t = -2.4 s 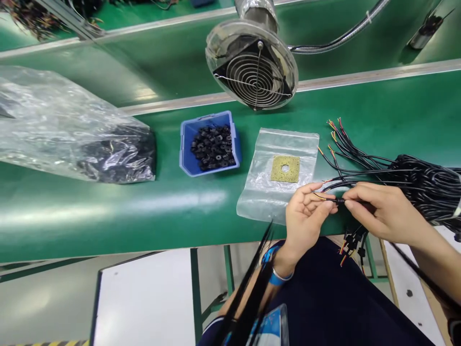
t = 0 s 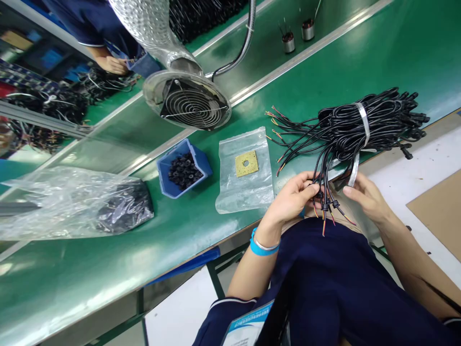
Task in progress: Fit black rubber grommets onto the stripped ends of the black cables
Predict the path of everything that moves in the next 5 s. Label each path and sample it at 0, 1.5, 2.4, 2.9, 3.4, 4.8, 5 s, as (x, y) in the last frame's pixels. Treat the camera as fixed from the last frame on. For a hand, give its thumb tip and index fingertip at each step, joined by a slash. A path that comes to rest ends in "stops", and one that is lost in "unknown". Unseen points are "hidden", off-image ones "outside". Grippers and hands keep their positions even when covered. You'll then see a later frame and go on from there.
tied bundle of black cables: (357, 127) (355, 127) (359, 127) (353, 132) stops
left hand: (326, 187)/(324, 180) (306, 178)/(321, 179) (336, 197)/(348, 189) (341, 218)/(337, 198) unknown
right hand: (342, 190)/(342, 179) (334, 193)/(334, 194) (329, 194)/(334, 191) (339, 190)/(337, 181) (290, 180)/(285, 172) (279, 181)/(273, 181) (279, 180)/(271, 179)

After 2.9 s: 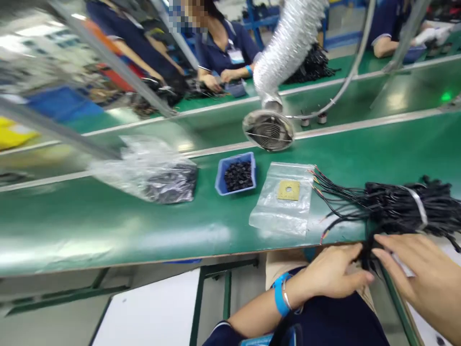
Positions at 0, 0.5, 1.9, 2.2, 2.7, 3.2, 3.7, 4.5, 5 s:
black cable with stripped end: hidden hidden (321, 221) (321, 216) (327, 208) (326, 210) (328, 208) (332, 217) (332, 216)
black rubber grommet: hidden hidden hidden hidden (303, 205) (308, 206) (312, 209) hidden hidden
right hand: (384, 257)/(379, 246) (327, 222)/(323, 212) (323, 222)/(317, 218) (326, 221)/(319, 218) (330, 210)/(324, 210) (329, 212)/(322, 212) (335, 207)/(329, 209) (337, 218)/(336, 226) (336, 217)/(333, 223)

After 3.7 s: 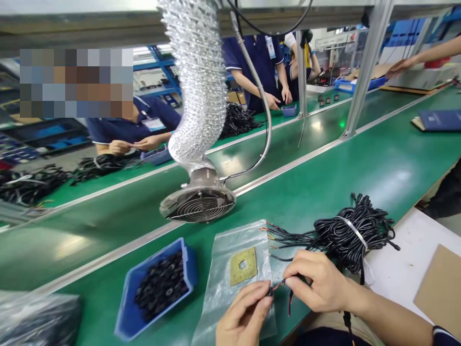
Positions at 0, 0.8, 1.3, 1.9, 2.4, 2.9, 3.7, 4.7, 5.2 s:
black cable with stripped end: (286, 281) (295, 289) (294, 286) (296, 294) (302, 290) (303, 289) hidden hidden hidden
black rubber grommet: (271, 290) hidden hidden hidden (297, 295) (298, 294) hidden hidden hidden
right hand: (290, 281)/(286, 285) (298, 291)/(303, 297) (298, 287)/(299, 294) (298, 291)/(302, 299) (303, 291)/(305, 298) (302, 290)/(304, 297) (297, 292)/(289, 291) (294, 301)/(285, 295) (293, 297)/(285, 293)

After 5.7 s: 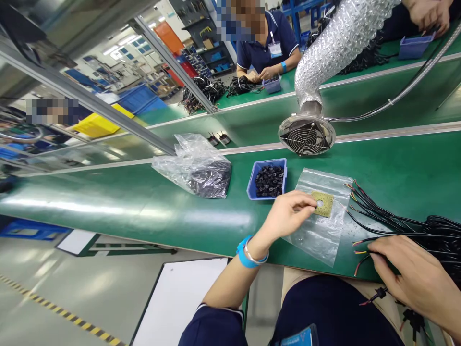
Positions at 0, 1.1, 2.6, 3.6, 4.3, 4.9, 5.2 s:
black cable with stripped end: (371, 246) (383, 254) (380, 258) (372, 253) (380, 254) (384, 254) (389, 252)
black rubber grommet: (316, 207) (351, 237) (367, 254) (365, 253) (371, 254) (376, 254) (380, 251)
left hand: (309, 207)/(312, 207) (353, 238)/(343, 227) (372, 261)/(367, 248) (375, 264)/(367, 253) (374, 260)/(374, 254) (389, 264)/(384, 256) (383, 263)/(364, 231)
right hand: (375, 254)/(366, 251) (390, 257)/(381, 256) (391, 269)/(379, 262) (384, 257)/(381, 265) (387, 257)/(385, 268) (390, 256)/(392, 272) (391, 252)/(390, 261)

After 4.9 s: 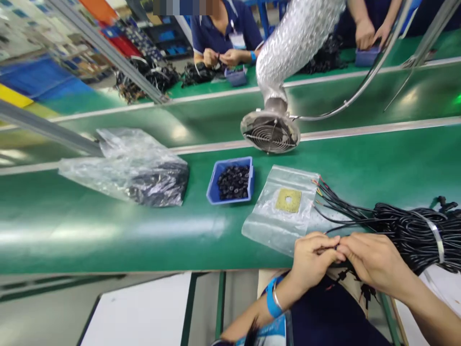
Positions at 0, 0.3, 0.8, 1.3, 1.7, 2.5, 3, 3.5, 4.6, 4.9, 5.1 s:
black cable with stripped end: (342, 247) (346, 245) (347, 249) (348, 255) hidden hidden hidden hidden hidden hidden hidden
black cable with stripped end: hidden hidden hidden hidden (329, 236) (336, 235) (340, 247) (336, 248) stops
black rubber grommet: (336, 248) (340, 245) (340, 249) (342, 257) hidden hidden hidden hidden hidden hidden hidden
black rubber grommet: hidden hidden hidden hidden hidden hidden (283, 233) (298, 216) (306, 226) (316, 233) (313, 234)
left hand: (346, 256)/(343, 249) (341, 256)/(327, 228) (342, 257)/(331, 235) (344, 268)/(328, 238) (334, 304)/(342, 298) (244, 182)/(243, 182) (286, 240)/(282, 227) (297, 220)/(298, 216) (307, 226)/(304, 215) (318, 238)/(313, 227) (316, 237)/(312, 227)
right hand: (346, 249)/(349, 263) (347, 245)/(347, 253) (346, 250)/(347, 257) (348, 254)/(349, 261) (337, 240)/(328, 237) (336, 250)/(336, 255) (342, 252)/(335, 249) (340, 252)/(336, 252) (340, 255)/(338, 253) (343, 255)/(337, 257) (344, 253)/(338, 256)

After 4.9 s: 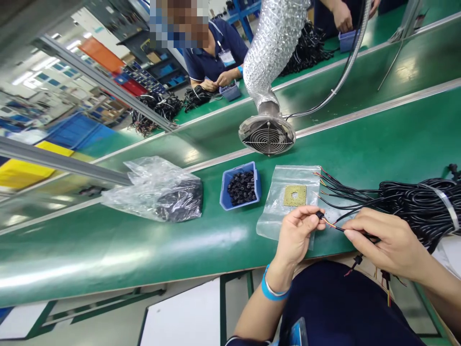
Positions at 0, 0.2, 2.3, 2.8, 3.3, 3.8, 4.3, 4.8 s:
black cable with stripped end: (342, 230) (341, 227) (339, 230) (337, 232) (343, 232) (344, 220) (350, 236) hidden
black rubber grommet: (320, 215) (318, 217) hidden hidden (339, 233) (337, 221) (342, 236) hidden
right hand: (348, 231)/(343, 234) (349, 229)/(343, 233) (344, 229)/(348, 240) (341, 232)/(348, 240) (344, 230)/(348, 240) (346, 222)/(343, 226) (347, 231)/(346, 237) (452, 267)/(446, 259)

